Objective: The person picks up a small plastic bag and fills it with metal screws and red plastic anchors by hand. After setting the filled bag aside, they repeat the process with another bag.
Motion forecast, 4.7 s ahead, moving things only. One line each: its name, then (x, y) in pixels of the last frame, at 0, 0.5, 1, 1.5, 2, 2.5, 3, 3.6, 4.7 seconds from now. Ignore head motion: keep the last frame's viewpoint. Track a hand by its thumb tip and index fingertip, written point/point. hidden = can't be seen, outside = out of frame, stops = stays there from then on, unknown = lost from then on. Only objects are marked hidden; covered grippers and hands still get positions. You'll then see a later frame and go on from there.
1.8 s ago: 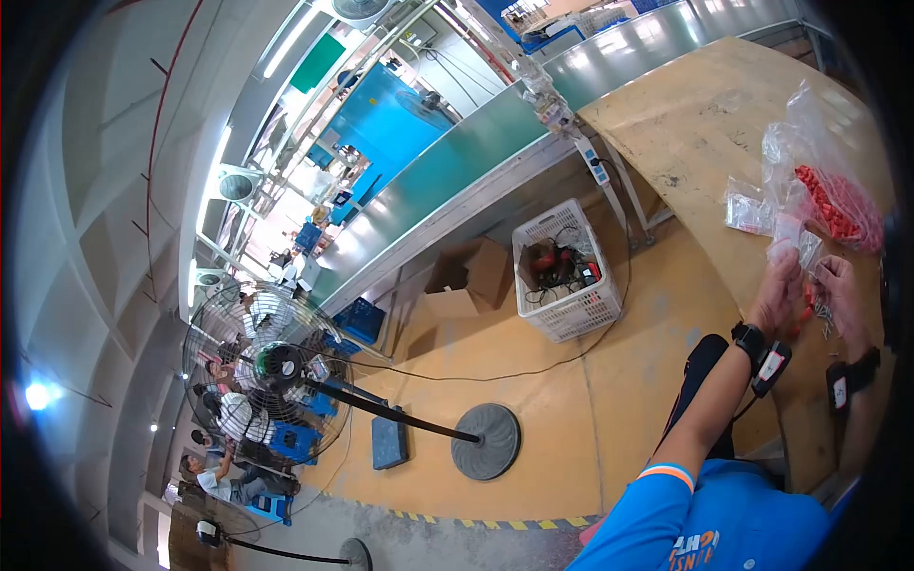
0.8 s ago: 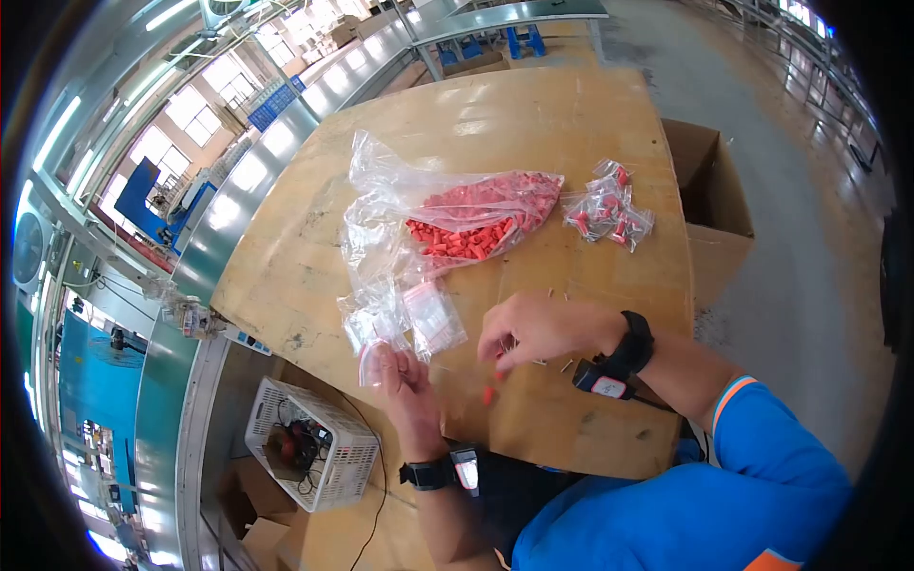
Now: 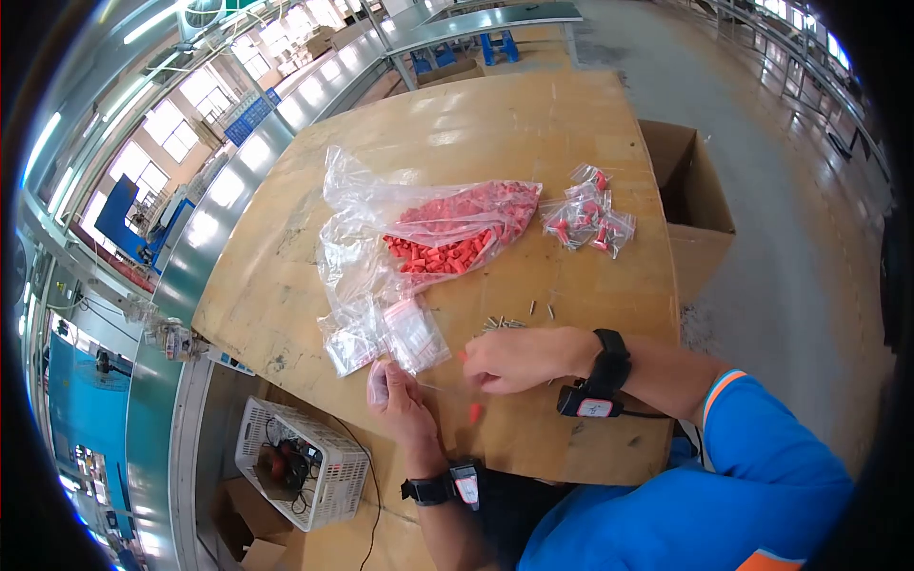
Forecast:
small clear zip bag: (406, 383) (417, 390) (456, 379) (499, 371) (504, 354) (486, 324) (498, 323) (513, 314) (506, 324)
small clear zip bag: (377, 385) (395, 382) (446, 404) (476, 403) (466, 383) (425, 348) (431, 345) (454, 333) (457, 338)
red plastic anchor: (474, 413) (477, 409) (491, 386) (507, 358) (513, 359) (495, 334) (503, 333) (521, 326) (510, 331)
left hand: (387, 362)/(402, 382) (405, 359)/(413, 364) (445, 385)/(441, 379) (485, 386)/(482, 375) (478, 369)/(474, 361) (449, 328)/(454, 343) (458, 326)/(463, 332) (475, 316)/(478, 315) (480, 317)/(483, 321)
right hand: (489, 389)/(483, 389) (481, 414)/(479, 410) (496, 396)/(493, 388) (512, 351)/(503, 345) (512, 323)/(509, 315) (503, 316)/(493, 327) (508, 310)/(500, 320) (510, 304)/(502, 301) (500, 303)/(495, 301)

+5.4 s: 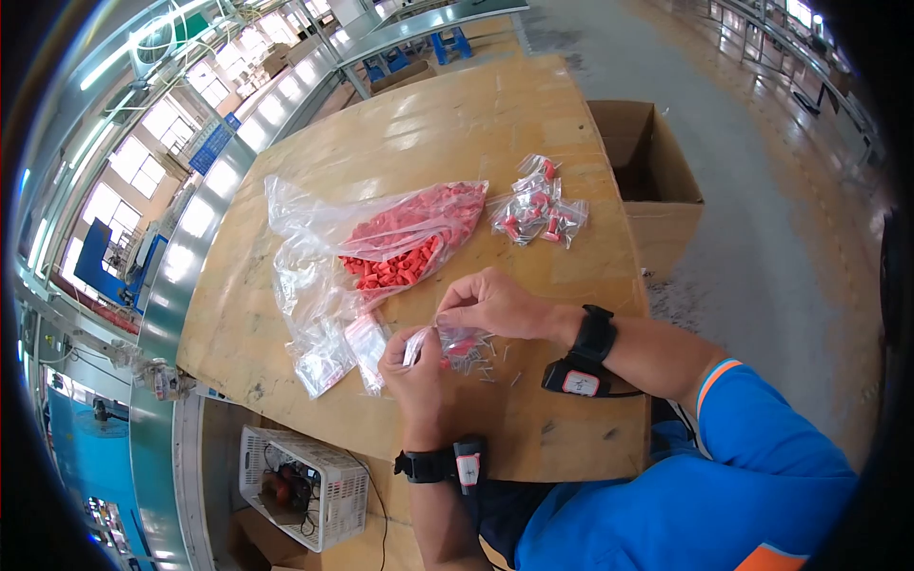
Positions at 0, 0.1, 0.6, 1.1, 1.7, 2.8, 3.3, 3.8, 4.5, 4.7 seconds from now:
small clear zip bag: (457, 338) (455, 334) (453, 341) (455, 322) (450, 320) (505, 197) stops
small clear zip bag: (414, 347) (408, 347) (415, 344) (406, 349) (398, 352) (419, 326) (432, 341) stops
left hand: (430, 330)/(429, 331) (429, 331)/(430, 332) (431, 327)/(433, 326) (424, 330)/(431, 335) (415, 332)/(427, 337) (408, 334)/(426, 339) (398, 332)/(412, 320) (408, 334)/(416, 327) (424, 338)/(417, 354) (432, 338)/(424, 346)
right hand: (442, 319)/(444, 319) (444, 313)/(445, 315) (445, 320)/(445, 319) (448, 298)/(449, 306) (443, 296)/(449, 295) (419, 306)/(418, 314) (427, 322)/(425, 327) (431, 325)/(425, 327) (431, 331)/(430, 330) (433, 333)/(431, 332)

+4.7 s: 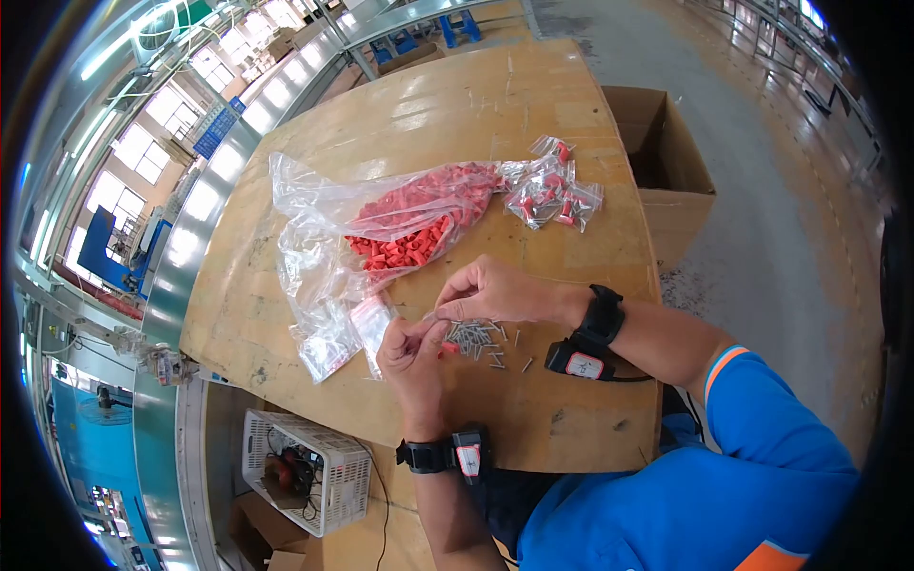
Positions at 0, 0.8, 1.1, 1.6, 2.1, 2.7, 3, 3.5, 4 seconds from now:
small clear zip bag: (444, 331) (449, 331) (448, 328) (445, 319) (450, 314) (438, 307) (455, 320) (423, 306) (419, 305)
left hand: (442, 322)/(433, 329) (438, 319)/(434, 324) (446, 321)/(439, 324) (439, 319)/(436, 322) (442, 328)/(433, 320) (434, 317)/(436, 323) (433, 321)/(442, 332) (397, 320)/(411, 327) (406, 321)/(420, 324)
right hand: (443, 316)/(441, 316) (445, 312)/(444, 311) (448, 312)/(447, 311) (453, 317)/(453, 310) (453, 301)/(453, 299) (446, 284)/(451, 289) (444, 301)/(448, 309) (477, 314)/(476, 290) (479, 302)/(475, 299)

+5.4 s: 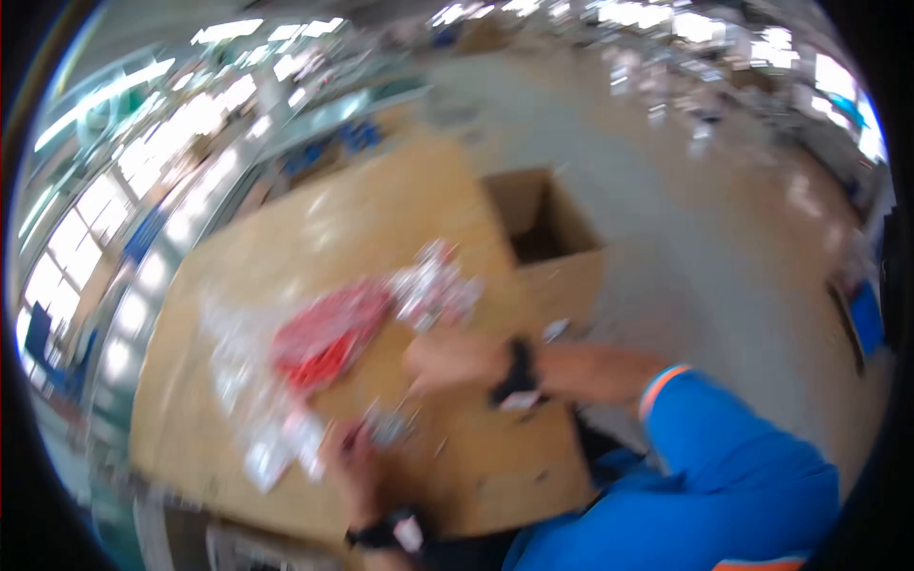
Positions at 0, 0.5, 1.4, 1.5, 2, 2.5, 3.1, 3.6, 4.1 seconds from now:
small clear zip bag: hidden hidden (330, 418) (330, 416) (341, 416) hidden hidden (312, 428) (316, 432)
left hand: (361, 428)/(362, 428) (369, 426)/(374, 429) (326, 423)/(333, 431) (332, 423)/(333, 428) (339, 419)/(349, 441) (361, 419)/(365, 435) (367, 414)/(368, 418) (302, 435)/(311, 441) (291, 443)/(304, 436)
right hand: (419, 387)/(425, 370) (398, 375)/(404, 368) (402, 383)/(407, 381) (393, 390)/(399, 386) (388, 399)/(394, 392) (355, 397)/(360, 389) (364, 403)/(365, 399) outside (353, 410)/(348, 412)

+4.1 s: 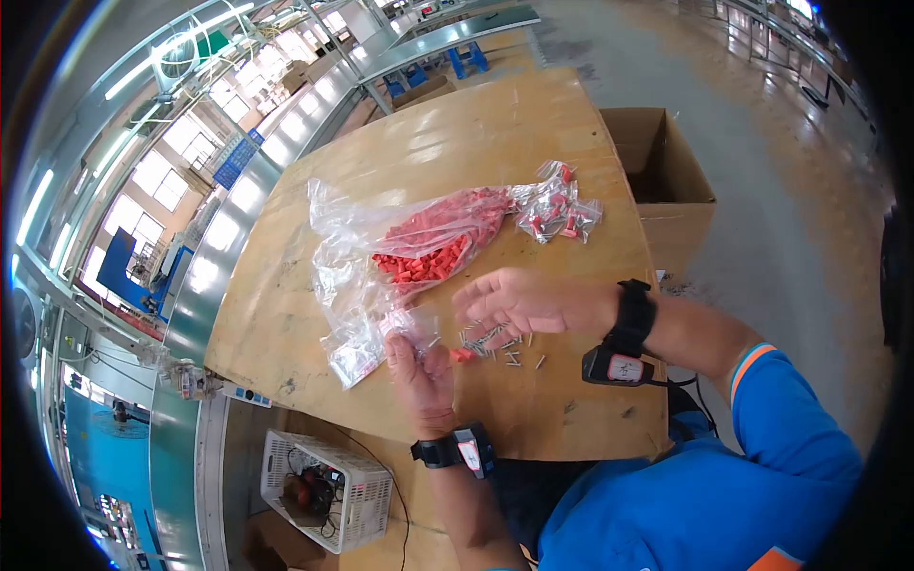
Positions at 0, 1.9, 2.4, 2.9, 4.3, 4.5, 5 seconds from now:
small clear zip bag: (417, 331) hidden hidden hidden hidden (452, 322) (462, 320)
pair of red plastic anchors: (461, 354) hidden hidden hidden hidden (448, 307) (465, 315)
left hand: (389, 340)/(404, 334) (424, 323)/(422, 326) unknown
right hand: (465, 309)/(457, 312) (449, 355)/(460, 361) unknown

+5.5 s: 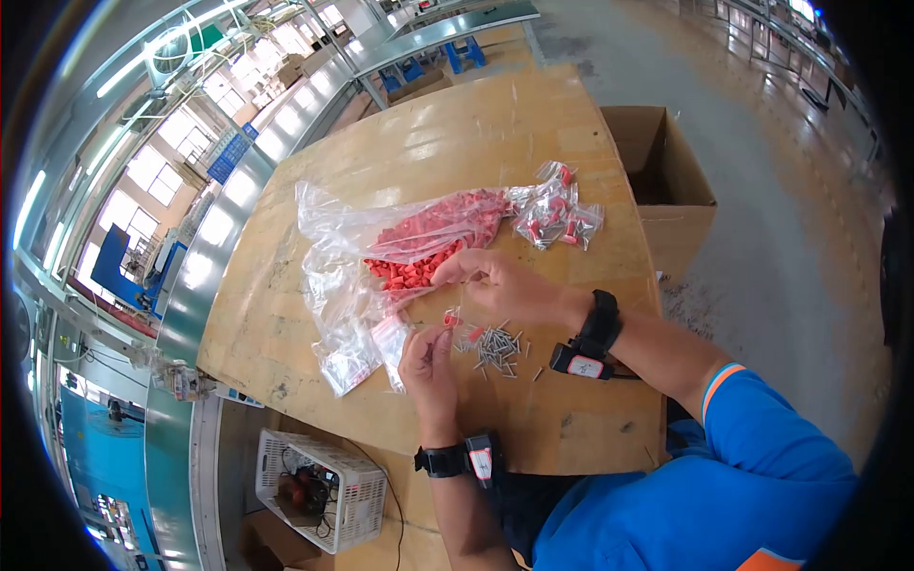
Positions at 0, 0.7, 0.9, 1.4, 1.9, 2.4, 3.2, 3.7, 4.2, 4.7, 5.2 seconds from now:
small clear zip bag: (461, 330) (466, 330) (465, 329) (466, 326) (462, 324) (460, 332) (465, 330) (472, 333) (509, 250) (514, 235) (519, 221)
pair of red plastic anchors: (464, 328) (479, 331) (478, 330) (478, 334) (473, 329) (467, 338) (475, 328) (486, 336) (514, 260) hidden hidden
left hand: (446, 334)/(446, 331) (441, 335)/(444, 333) (437, 334)/(435, 328) (438, 329)/(443, 327) (439, 331)/(445, 334) (441, 328)/(443, 332) (439, 329)/(444, 336) (447, 331)/(450, 338) (415, 339)/(417, 333) (375, 363)/(378, 350) (374, 362)/(375, 350)
right hand: (463, 302)/(447, 304) (464, 316)/(461, 316) (464, 309)/(463, 311) (460, 307)/(457, 310) (459, 305)/(454, 308) (455, 319)/(453, 323) (459, 311)/(462, 315) (463, 307)/(464, 310) (498, 217)/(499, 232) (483, 237)/(470, 238) (422, 276)/(413, 269)

